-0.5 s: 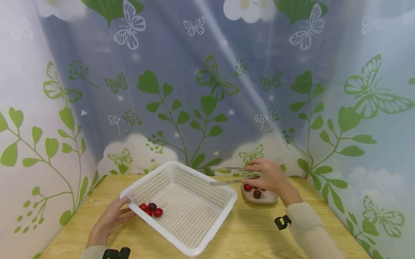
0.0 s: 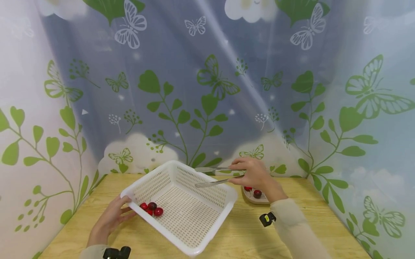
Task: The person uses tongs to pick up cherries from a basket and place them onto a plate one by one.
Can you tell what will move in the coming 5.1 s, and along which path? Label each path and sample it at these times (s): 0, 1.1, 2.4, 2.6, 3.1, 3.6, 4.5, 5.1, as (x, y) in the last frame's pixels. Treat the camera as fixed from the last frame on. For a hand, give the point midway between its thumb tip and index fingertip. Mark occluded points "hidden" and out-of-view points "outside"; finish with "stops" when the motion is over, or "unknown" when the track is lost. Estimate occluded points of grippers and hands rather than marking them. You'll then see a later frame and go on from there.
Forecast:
metal tongs: (220, 176) (182, 175) (168, 190) (169, 192) (170, 195) (170, 196) (168, 196) (166, 194)
right hand: (227, 172) (192, 169) (177, 186) (177, 187) (178, 190) (178, 191) (176, 193) (174, 190)

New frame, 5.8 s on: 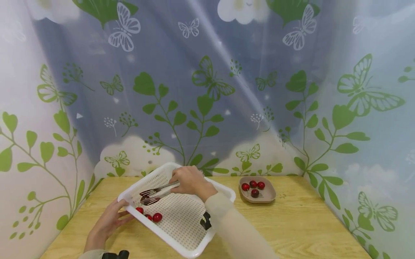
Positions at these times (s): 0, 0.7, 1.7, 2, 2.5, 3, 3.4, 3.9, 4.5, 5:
metal tongs: (162, 191) (174, 179) (212, 174) (226, 171) (252, 172) (268, 177) (269, 181) (268, 184) (268, 184) (261, 176)
dark red cherry: (145, 199) (156, 187) (191, 176) (205, 172) (231, 172) (247, 177) (250, 181) (252, 186) (253, 189) (253, 190)
right hand: (172, 185) (185, 176) (220, 171) (234, 169) (258, 171) (272, 176) (273, 179) (270, 183) (270, 182) (265, 175)

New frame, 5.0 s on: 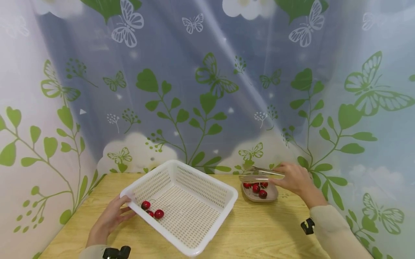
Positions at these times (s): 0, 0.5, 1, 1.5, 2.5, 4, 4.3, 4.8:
metal tongs: (263, 175) (253, 172) (247, 172) (235, 167) (194, 173) (160, 190) (161, 191) (161, 195)
right hand: (268, 174) (257, 172) (254, 171) (240, 167) (202, 169) (169, 185) (170, 188) (169, 190)

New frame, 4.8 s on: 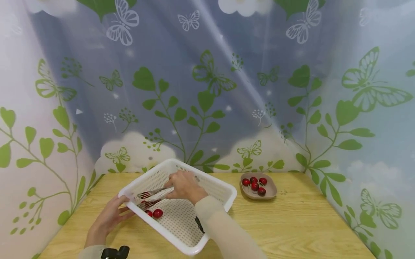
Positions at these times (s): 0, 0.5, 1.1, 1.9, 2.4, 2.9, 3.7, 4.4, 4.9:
metal tongs: (160, 194) (160, 195) (161, 196) (158, 181) (167, 176) (185, 174) (225, 172) (261, 176) (275, 182)
bright red cherry: (145, 204) (145, 204) (146, 201) (140, 185) (147, 181) (165, 177) (205, 173) (242, 175) (258, 182)
right hand: (168, 189) (167, 191) (168, 191) (167, 177) (176, 173) (194, 171) (231, 171) (265, 176) (279, 181)

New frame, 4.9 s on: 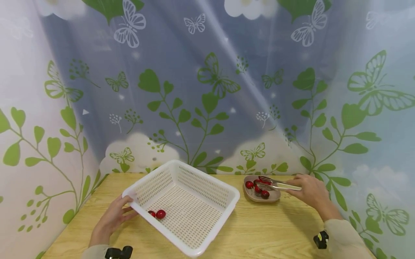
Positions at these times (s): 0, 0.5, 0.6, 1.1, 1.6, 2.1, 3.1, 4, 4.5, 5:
metal tongs: (279, 185) (281, 186) (282, 186) (283, 186) (271, 176) (253, 171) (215, 173) (186, 177) (175, 183) (167, 194)
right hand: (283, 184) (283, 185) (284, 185) (285, 185) (273, 176) (256, 172) (221, 171) (195, 172) (184, 178) (176, 188)

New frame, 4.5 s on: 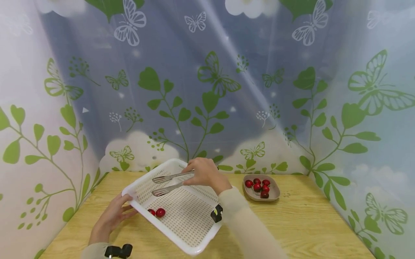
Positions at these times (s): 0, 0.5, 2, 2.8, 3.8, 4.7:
metal tongs: (175, 181) (167, 192) (166, 194) (171, 180) (212, 176) (253, 173)
red cherry: (151, 212) (151, 212) (148, 202) (154, 187) (193, 182) (232, 175)
right hand: (184, 177) (176, 186) (173, 189) (182, 176) (220, 173) (258, 172)

